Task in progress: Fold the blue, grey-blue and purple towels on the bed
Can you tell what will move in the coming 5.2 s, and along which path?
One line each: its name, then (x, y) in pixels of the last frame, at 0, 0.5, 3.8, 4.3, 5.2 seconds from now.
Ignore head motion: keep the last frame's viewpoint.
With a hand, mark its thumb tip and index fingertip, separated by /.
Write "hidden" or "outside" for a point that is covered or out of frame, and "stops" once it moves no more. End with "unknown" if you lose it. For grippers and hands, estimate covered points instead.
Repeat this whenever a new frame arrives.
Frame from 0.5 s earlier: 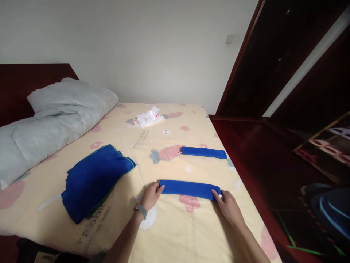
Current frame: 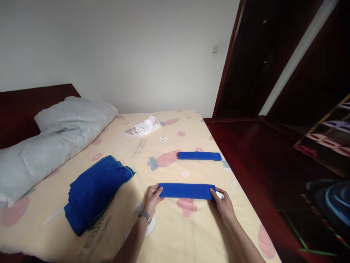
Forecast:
blue towel: (186, 191) (204, 163) (200, 163) stops
blue towel with green trim: (98, 190) (98, 190) hidden hidden (181, 223)
left hand: (163, 186)/(158, 188) (183, 160)/(181, 158) unknown
right hand: (212, 187)/(215, 189) (228, 162)/(230, 162) unknown

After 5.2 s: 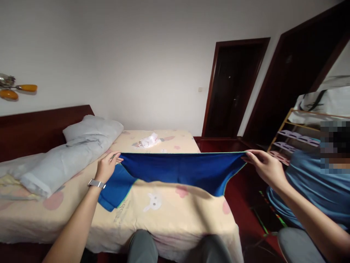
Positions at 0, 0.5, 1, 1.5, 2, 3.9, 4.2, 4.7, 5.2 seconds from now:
blue towel with green trim: (182, 169) (180, 194) (180, 199) (180, 200) (181, 203) (176, 200) (168, 201) (162, 208) (157, 196)
left hand: (120, 156)/(121, 154) (135, 212)/(137, 211) (133, 224)/(136, 222) (139, 186)/(139, 186) (148, 174)/(148, 174) (196, 215)/(194, 201) (150, 211)/(151, 213) (137, 223)/(137, 227) (131, 206)/(130, 213)
right hand: (248, 153)/(245, 153) (231, 214)/(230, 214) (233, 227)/(231, 226) (220, 183)/(218, 186) (209, 172)/(210, 174) (204, 168)/(202, 170) (165, 168)/(164, 168) (149, 175)/(149, 175) (152, 163)/(155, 164)

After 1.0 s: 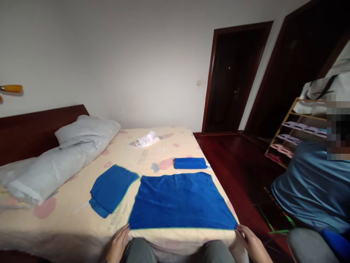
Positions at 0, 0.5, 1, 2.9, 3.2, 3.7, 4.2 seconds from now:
blue towel with green trim: (179, 201) (180, 202) (181, 204) (176, 202) (167, 204) (160, 211) (154, 199)
left hand: (128, 232)/(132, 229) (135, 189)/(135, 188) (145, 174)/(145, 175) (196, 220)/(193, 204) (147, 216)/(148, 219) (133, 229)/(133, 234) (125, 213)/(124, 220)
right hand: (237, 232)/(235, 231) (222, 183)/(220, 186) (209, 170)/(211, 172) (204, 167)/(202, 169) (162, 168)/(162, 169) (147, 176)/(146, 176) (148, 164)/(151, 165)

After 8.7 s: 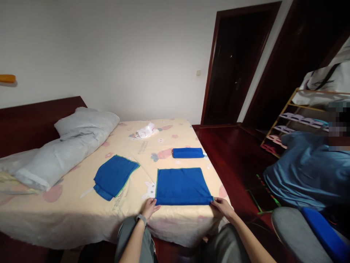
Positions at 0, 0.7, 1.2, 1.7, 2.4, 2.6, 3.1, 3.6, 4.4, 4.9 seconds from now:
left hand: (159, 198)/(155, 202) (153, 204)/(154, 206) (153, 202)/(153, 201) (177, 219)/(179, 204) (169, 215)/(166, 202) (166, 217)/(162, 204) (159, 217)/(157, 203) (154, 220)/(156, 206) (155, 213)/(157, 205) (156, 212)/(158, 205)
right hand: (209, 199)/(213, 202) (211, 201)/(214, 206) (211, 201)/(211, 201) (192, 217)/(186, 205) (198, 216)/(193, 201) (200, 216)/(195, 201) (209, 220)/(201, 203) (213, 221)/(207, 204) stops

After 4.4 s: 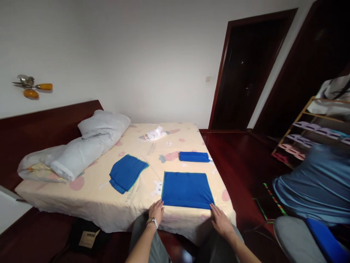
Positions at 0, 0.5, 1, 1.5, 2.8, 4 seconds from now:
left hand: (163, 207)/(165, 201) (163, 207)/(165, 201) (163, 206)/(165, 201) (163, 207)/(165, 202) (163, 192)/(161, 191) (180, 198)/(183, 195)
right hand: (215, 220)/(210, 205) (215, 220)/(210, 205) (214, 218)/(210, 204) (215, 219)/(210, 205) (213, 194)/(212, 195) (199, 197)/(199, 193)

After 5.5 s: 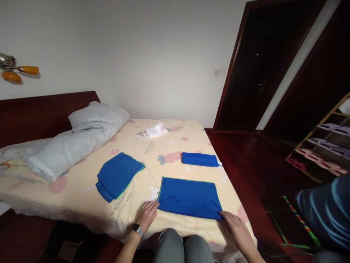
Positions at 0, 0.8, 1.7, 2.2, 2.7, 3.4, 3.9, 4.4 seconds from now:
left hand: (154, 209)/(161, 205) (154, 206)/(157, 201) (176, 219)/(181, 206) (165, 214)/(170, 203) (156, 207)/(161, 202) (160, 196)/(158, 199) (179, 207)/(182, 195) (163, 200)/(167, 192)
right hand: (226, 224)/(218, 214) (223, 215)/(223, 217) (198, 217)/(192, 205) (206, 223)/(204, 207) (221, 218)/(216, 208) (217, 201)/(219, 211) (195, 206)/(192, 194) (209, 208)/(206, 196)

